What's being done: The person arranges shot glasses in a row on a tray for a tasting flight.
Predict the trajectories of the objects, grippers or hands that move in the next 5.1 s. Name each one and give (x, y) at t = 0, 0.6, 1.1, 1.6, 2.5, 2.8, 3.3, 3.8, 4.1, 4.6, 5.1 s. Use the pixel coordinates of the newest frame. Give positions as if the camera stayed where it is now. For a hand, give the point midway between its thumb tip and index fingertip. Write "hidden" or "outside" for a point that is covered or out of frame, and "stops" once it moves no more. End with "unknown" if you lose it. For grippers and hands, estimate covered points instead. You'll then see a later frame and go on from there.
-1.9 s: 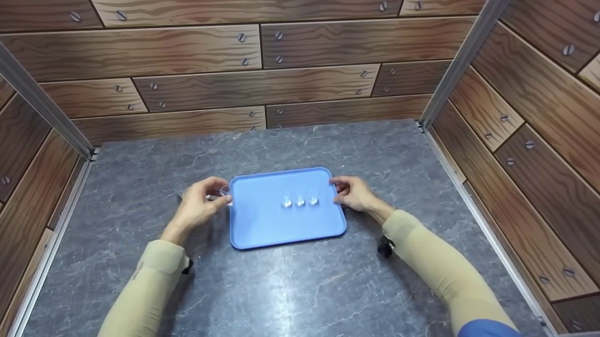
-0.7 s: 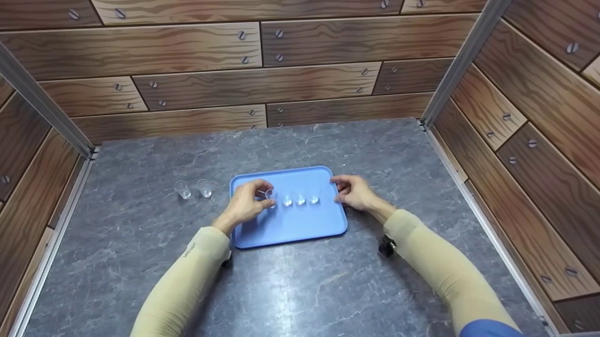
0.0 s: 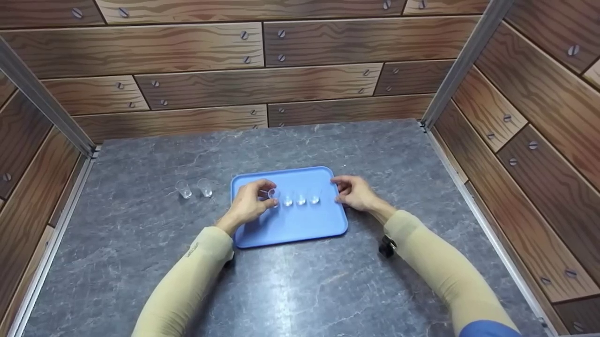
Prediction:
clear shot glass: (185, 190) (185, 190) (185, 190) (185, 190) (185, 190) (185, 190) (184, 192) (182, 196) (191, 189) (216, 187) (241, 190)
left hand: (287, 198) (271, 194) (247, 198) (215, 198) (195, 188) (198, 189) (198, 190) (199, 190) (206, 187) (231, 185) (256, 191)

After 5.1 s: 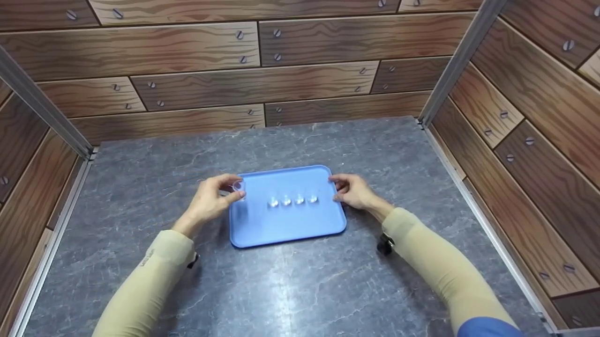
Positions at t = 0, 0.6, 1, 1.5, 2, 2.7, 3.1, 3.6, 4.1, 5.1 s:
clear shot glass: (239, 190) (254, 199) (256, 200) stops
clear shot glass: (204, 189) (204, 189) (204, 189) (204, 189) (204, 189) (204, 189) (204, 189) (204, 189) (202, 190) (221, 191)
left hand: (254, 191) (269, 201) (271, 201) (272, 200) (259, 196) (234, 191) (219, 190) (212, 190) (214, 188) (233, 191)

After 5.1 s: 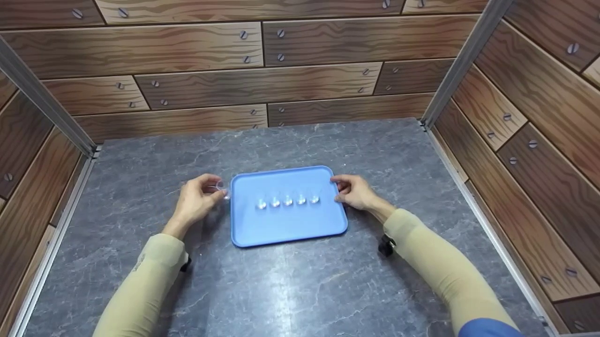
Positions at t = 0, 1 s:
clear shot glass: (223, 190) (243, 202)
left hand: (234, 190) (255, 203)

